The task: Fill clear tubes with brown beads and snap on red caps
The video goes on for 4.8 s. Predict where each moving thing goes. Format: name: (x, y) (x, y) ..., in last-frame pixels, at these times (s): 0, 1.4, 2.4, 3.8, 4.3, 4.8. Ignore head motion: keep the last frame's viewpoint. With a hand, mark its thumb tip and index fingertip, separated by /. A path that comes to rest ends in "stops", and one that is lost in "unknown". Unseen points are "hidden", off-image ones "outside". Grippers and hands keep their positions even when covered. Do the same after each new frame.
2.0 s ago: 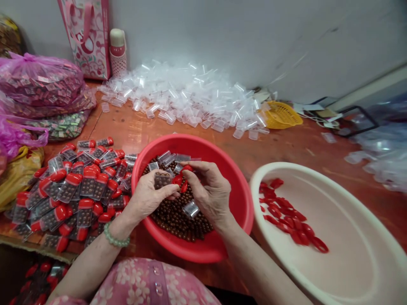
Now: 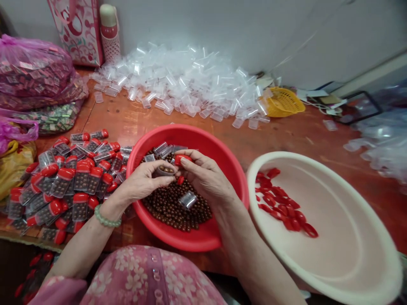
red cap: (182, 159) (184, 163) (177, 166) (168, 159) (167, 161) (164, 162)
left hand: (178, 184)/(179, 177) (177, 183)/(178, 181) (176, 183)/(178, 180) (166, 187)/(179, 173) (172, 186)/(178, 175) (175, 182)/(177, 176)
right hand: (179, 160)/(175, 155) (187, 168)/(187, 163) (187, 175)/(184, 169) (170, 159)/(173, 155) (169, 162)/(172, 160) (163, 177)/(167, 162)

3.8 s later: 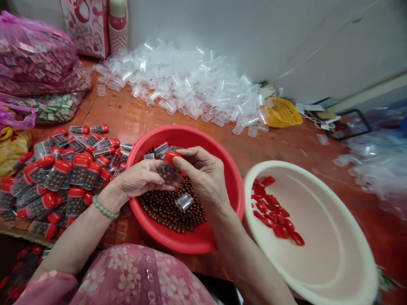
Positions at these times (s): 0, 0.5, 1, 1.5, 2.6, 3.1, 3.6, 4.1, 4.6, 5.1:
clear plastic tube: (168, 173) (167, 174) (166, 172) (165, 173) (160, 166) (159, 174) (110, 178) (56, 183) stops
red cap: (172, 158) (171, 161) (169, 162) (167, 163) (162, 154) (160, 162) (112, 167) (60, 172) stops
left hand: (167, 187)/(180, 173) (173, 186)/(179, 175) (176, 182)/(178, 176) (178, 179)/(181, 175) (156, 142)/(177, 159) (155, 153)/(164, 163) (127, 140)/(130, 151) (138, 163)/(134, 143) (161, 177)/(163, 180) (159, 176)/(157, 178)
right hand: (173, 158)/(176, 155) (172, 161)/(175, 159) (164, 176)/(169, 161) (159, 180)/(164, 160) (150, 175)/(159, 146) (151, 179)/(154, 154) (185, 180)/(182, 173) (186, 194)/(187, 193) (192, 185)/(185, 185) (189, 210)/(183, 201)

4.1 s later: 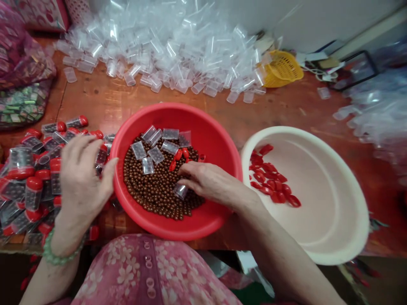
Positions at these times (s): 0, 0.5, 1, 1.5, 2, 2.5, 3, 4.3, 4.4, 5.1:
clear plastic tube: (148, 165) hidden hidden hidden (163, 183) (160, 168) (154, 161) (151, 160) (152, 160) (147, 159)
red cap: hidden hidden hidden hidden hidden hidden hidden hidden (171, 157) (164, 153)
clear plastic tube: (181, 190) (181, 190) (181, 188) (179, 188) hidden hidden hidden (162, 204) stops
left hand: (116, 161)/(107, 139) (150, 169)/(154, 170) (148, 168)/(147, 169) (154, 191)/(155, 193) (160, 194)/(169, 189) (164, 184)/(168, 175) (164, 174)/(167, 161) (157, 168)/(163, 159) (159, 170)/(163, 161) (161, 167)/(160, 159)
right hand: (179, 181)/(180, 180) (184, 170)/(178, 171) (184, 196)/(178, 187) (178, 192)/(178, 180) (167, 202)/(162, 191) (162, 200)/(150, 195) unknown

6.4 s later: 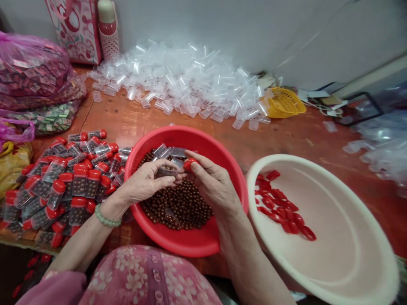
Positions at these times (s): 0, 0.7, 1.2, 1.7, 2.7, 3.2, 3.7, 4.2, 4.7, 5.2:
clear plastic tube: (169, 171) (169, 177) (173, 184) (165, 187) (166, 187) (162, 188) (157, 187) (102, 177) (57, 169) (57, 169)
red cap: (190, 165) (190, 163) (177, 171) (168, 173) (169, 174) (165, 176) (159, 175) (110, 168) (71, 163) (71, 163)
clear plastic tube: (171, 216) (171, 216) (171, 216) (171, 216) (171, 216) (171, 216) (171, 216) (171, 216) (171, 210) (177, 192)
left hand: (184, 183)/(182, 174) (183, 192)/(181, 175) (191, 200)/(184, 189) (152, 155)/(178, 188) (162, 158)/(184, 178) (163, 166)/(170, 177) (157, 165)/(167, 182) (97, 166)/(87, 148) (162, 193)/(167, 185) (178, 203)/(186, 187)
right hand: (190, 163)/(184, 153) (189, 166)/(193, 157) (177, 174)/(180, 171) (170, 173)/(167, 170) (157, 193)/(164, 170) (154, 193)/(159, 171) (150, 199)/(155, 167) (184, 199)/(180, 190) (178, 221)/(163, 215) (183, 199)/(169, 187)

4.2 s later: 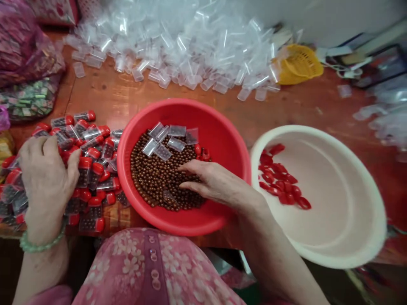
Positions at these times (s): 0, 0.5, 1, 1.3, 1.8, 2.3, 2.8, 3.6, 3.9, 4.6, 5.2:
clear plastic tube: (88, 167) (38, 162) stops
red cap: (96, 156) (54, 153) stops
clear plastic tube: (170, 198) (168, 193) (173, 176) (165, 172) (168, 166) (161, 163) (154, 164) (153, 159) (159, 163) (161, 163) (163, 162)
red cap: hidden hidden hidden hidden (196, 146) (200, 137) (192, 149) (182, 153) (172, 143) (171, 152) (174, 144)
left hand: (82, 154)/(68, 135) (158, 178)/(162, 169) (174, 187)/(183, 169) (174, 178)/(182, 172) (175, 171)/(178, 166) (174, 172)/(174, 165) (171, 170)/(166, 161) (153, 165)/(168, 152) (169, 174)/(176, 164) (172, 170)/(174, 166) (171, 172)/(176, 160)
right hand: (181, 182)/(177, 173) (175, 203)/(160, 199) (180, 183)/(164, 171) (201, 151)/(193, 143) (194, 151)/(195, 147) (193, 146)/(195, 138) (185, 156)/(188, 149) (183, 159)/(170, 144) (173, 147)/(170, 137) (173, 155)/(166, 154) (178, 146)/(176, 135)

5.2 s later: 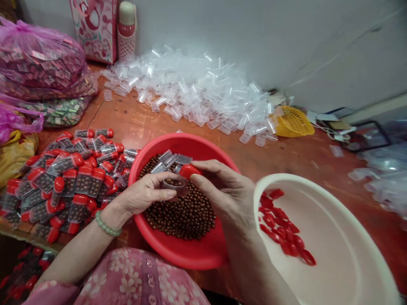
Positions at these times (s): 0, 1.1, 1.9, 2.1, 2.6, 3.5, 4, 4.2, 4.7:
clear plastic tube: (175, 185) (174, 179) (171, 179) stops
red cap: (189, 171) (195, 165) (182, 172) (183, 175) (192, 173) (190, 182) (176, 166) stops
left hand: (183, 195)/(188, 186) (179, 187)/(188, 179) (179, 188)/(184, 183) (177, 190)/(182, 186) (177, 188)/(183, 183) (176, 189)/(181, 185) (166, 192)/(176, 182) (167, 177)/(174, 183) (169, 160)/(175, 179)
right hand: (193, 173)/(192, 164) (194, 171)/(198, 161) (186, 175)/(181, 167) (188, 178)/(180, 171) (195, 177)/(188, 168) (194, 184)/(186, 179) (179, 168)/(177, 160) (176, 167)/(175, 161) (161, 179)/(171, 161)

